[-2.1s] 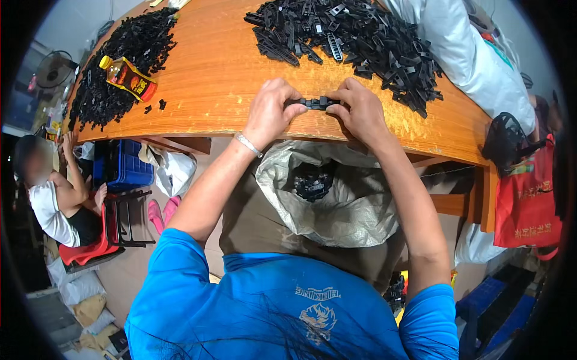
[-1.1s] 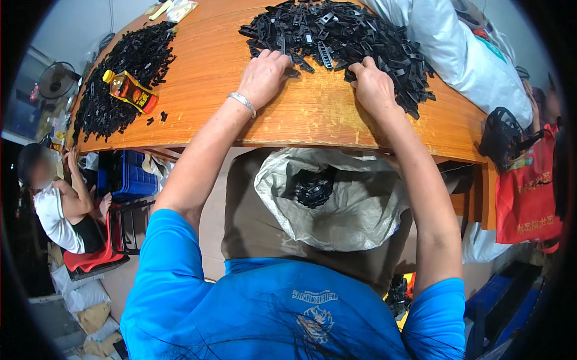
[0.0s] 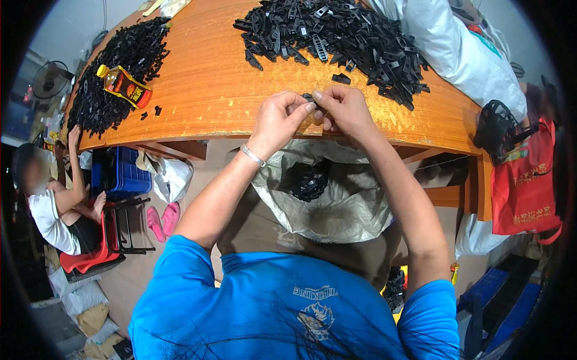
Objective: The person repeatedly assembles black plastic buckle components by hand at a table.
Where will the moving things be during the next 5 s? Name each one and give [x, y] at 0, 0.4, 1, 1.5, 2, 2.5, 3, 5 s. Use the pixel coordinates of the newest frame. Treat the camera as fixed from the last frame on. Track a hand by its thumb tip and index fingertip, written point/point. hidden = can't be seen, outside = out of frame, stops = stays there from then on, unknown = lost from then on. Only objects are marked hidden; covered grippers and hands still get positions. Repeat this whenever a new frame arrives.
long black buckle piece: hidden hidden hidden hidden [323, 92] [306, 90] [305, 93] hidden
short black buckle clip: [341, 79] [341, 79] [341, 79] [339, 79] [344, 102] [328, 84] [316, 91] hidden
left hand: [311, 109]/[305, 110] [301, 98]/[295, 97] [301, 106]/[297, 99] [301, 60]/[306, 54] [323, 95]/[326, 87] [301, 96]/[298, 88] [307, 98]/[302, 92] [296, 106]/[292, 98]
right hand: [313, 97]/[315, 106] [321, 102]/[324, 94] [316, 105]/[318, 100] [342, 84]/[339, 71] [351, 109]/[346, 100] [328, 91]/[330, 82] [318, 97]/[319, 87] [322, 100]/[324, 91]

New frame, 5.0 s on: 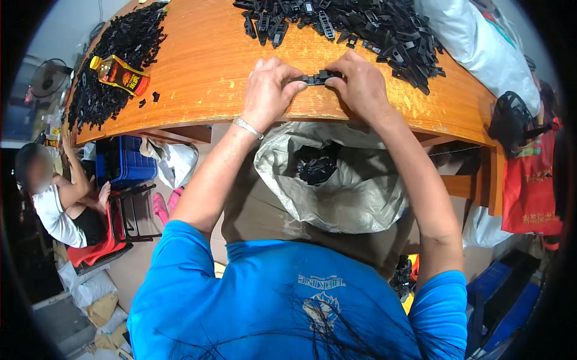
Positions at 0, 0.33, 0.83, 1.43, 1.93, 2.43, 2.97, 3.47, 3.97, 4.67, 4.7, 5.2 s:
long black buckle piece: hidden hidden [278, 30] [283, 29] [285, 32] [313, 76] [307, 74] [315, 161] hidden hidden hidden hidden
short black buckle clip: hidden hidden hidden [338, 51] [335, 55] [352, 85] [328, 72] [330, 157] hidden hidden hidden hidden
long black buckle piece: hidden hidden hidden hidden hidden hidden hidden hidden [296, 30] [298, 50] [297, 50] [293, 66]
short black buckle clip: hidden hidden hidden hidden hidden [358, 69] [358, 69] [358, 69] [359, 72] [347, 84] [347, 85] [360, 99]
left hand: [301, 86]/[296, 78] [303, 82]/[300, 74] [287, 60]/[281, 47] [287, 39]/[280, 34] [291, 39]/[282, 30] [303, 80]/[304, 69] [305, 83]/[302, 75] [280, 56]/[275, 36] [294, 59]/[297, 38] [288, 66]/[288, 54] [288, 66]/[288, 53] [289, 77]/[283, 70]
right hand: [329, 80]/[331, 70] [322, 80]/[322, 70] [346, 104]/[348, 95] [339, 53]/[342, 41] [331, 60]/[334, 49] [352, 92]/[357, 80] [329, 80]/[331, 71] [335, 159]/[336, 146] [364, 74]/[361, 69] [339, 93]/[341, 77] [339, 95]/[342, 80] [359, 106]/[365, 97]

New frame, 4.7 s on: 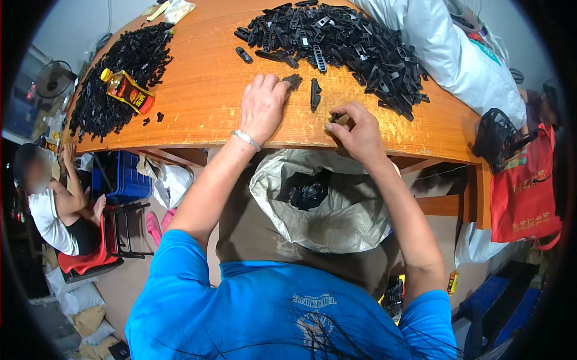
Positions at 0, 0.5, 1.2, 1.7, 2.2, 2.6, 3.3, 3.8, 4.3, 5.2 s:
long black buckle piece: [294, 84] [290, 99] [306, 125] hidden hidden hidden hidden hidden hidden hidden
short black buckle clip: [337, 117] [349, 129] [326, 122] hidden hidden hidden hidden hidden hidden hidden
long black buckle piece: [316, 94] [316, 94] [316, 94] [316, 94] [317, 102] [321, 111] [324, 114] [319, 111] [318, 112] hidden
short black buckle clip: hidden hidden hidden hidden [359, 97] [348, 108] [331, 137] [340, 113] [335, 109] hidden
left hand: [285, 98]/[285, 87] [286, 109]/[281, 102] [305, 132]/[302, 124] [311, 125]/[307, 109] [313, 108]/[310, 96] [311, 115]/[314, 103] [319, 134]/[322, 129] [313, 117]/[311, 106] [315, 118]/[311, 111] [300, 114]/[298, 101]
right hand: [330, 126]/[334, 112] [349, 136]/[354, 128] [327, 129]/[328, 115] [348, 144]/[349, 132] [364, 97]/[363, 92] [353, 108]/[352, 100] [334, 145]/[331, 133] [339, 119]/[341, 108] [337, 118]/[335, 104] [339, 136]/[341, 125]

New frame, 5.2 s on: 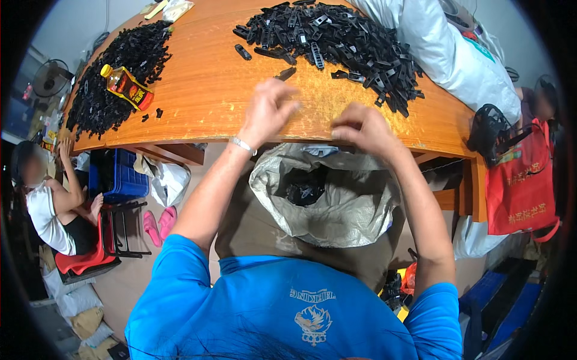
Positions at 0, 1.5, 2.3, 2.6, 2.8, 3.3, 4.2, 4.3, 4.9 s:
long black buckle piece: [284, 75] [306, 106] [300, 102] [307, 137] hidden hidden hidden hidden hidden
short black buckle clip: [340, 75] [342, 107] [312, 102] [321, 136] hidden hidden hidden hidden hidden
long black buckle piece: hidden [284, 56] [284, 56] [284, 56] [286, 57] [302, 75] [305, 97] [304, 94] hidden
short black buckle clip: hidden hidden [354, 81] [354, 81] [354, 81] [353, 85] [322, 95] [316, 95] hidden
left hand: [298, 108]/[296, 96] [300, 112]/[297, 102] [304, 111]/[299, 104] [297, 108]/[297, 98] [283, 70]/[284, 60] [296, 79]/[298, 72] [302, 101]/[298, 95] [305, 102]/[301, 96] [311, 63]/[321, 54]
right hand: [336, 130]/[338, 119] [341, 111]/[342, 103] [314, 110]/[315, 98] [321, 143]/[322, 131] [333, 146]/[333, 133] [356, 87]/[356, 84] [322, 99]/[323, 91] [319, 99]/[319, 90] [348, 104]/[349, 94]

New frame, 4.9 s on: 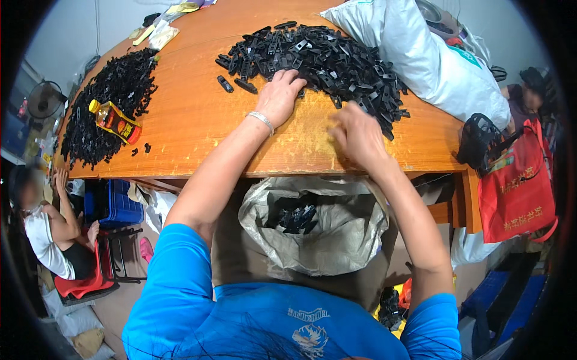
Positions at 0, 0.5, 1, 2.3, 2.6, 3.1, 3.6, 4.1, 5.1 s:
long black buckle piece: hidden [293, 118] [287, 126] [306, 147] [294, 147] [297, 162] hidden hidden hidden
short black buckle clip: hidden [313, 98] [316, 112] [329, 138] [314, 144] [310, 160] hidden hidden hidden
long black buckle piece: hidden hidden [262, 114] [262, 114] [262, 114] [262, 114] [274, 111] [280, 137] [283, 156]
short black buckle clip: hidden hidden hidden hidden hidden hidden [297, 98] [321, 132] [299, 150]
left hand: [294, 91]/[303, 81] [284, 119]/[293, 110] [293, 129]/[286, 110] [291, 146]/[298, 136] [289, 152]/[287, 142] [291, 156]/[289, 150] [278, 116]/[272, 111] [277, 125]/[285, 117] [283, 154]/[280, 147]
right hand: [332, 133]/[332, 122] [318, 101]/[318, 98] [321, 119]/[318, 105] [327, 145]/[331, 134] [317, 150]/[318, 139] [314, 168]/[314, 156] [297, 110]/[300, 102] [315, 137]/[317, 124] [301, 156]/[302, 144]

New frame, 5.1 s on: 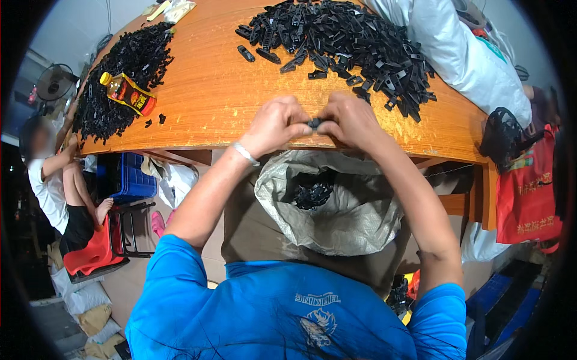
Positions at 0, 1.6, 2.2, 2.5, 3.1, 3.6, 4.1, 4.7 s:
long black buckle piece: [293, 64] [300, 107] [311, 167] hidden hidden hidden hidden hidden
short black buckle clip: [317, 75] [320, 105] [329, 163] hidden hidden hidden hidden hidden
long black buckle piece: hidden hidden hidden [318, 62] [309, 71] [306, 103] stops
short black buckle clip: hidden hidden hidden hidden [337, 85] [328, 109] [319, 130] [322, 98]
left hand: [303, 127]/[300, 119] [296, 114]/[293, 106] [305, 103]/[309, 92] [311, 66]/[317, 55] [315, 77]/[312, 57] [307, 110]/[306, 96] [311, 128]/[312, 119] [298, 106]/[295, 99]
right hand: [323, 129]/[324, 118] [322, 110]/[322, 99] [328, 167]/[330, 154] [344, 97]/[345, 88] [347, 89]/[349, 85] [331, 116]/[334, 106] [321, 137]/[321, 133] [322, 103]/[324, 94]

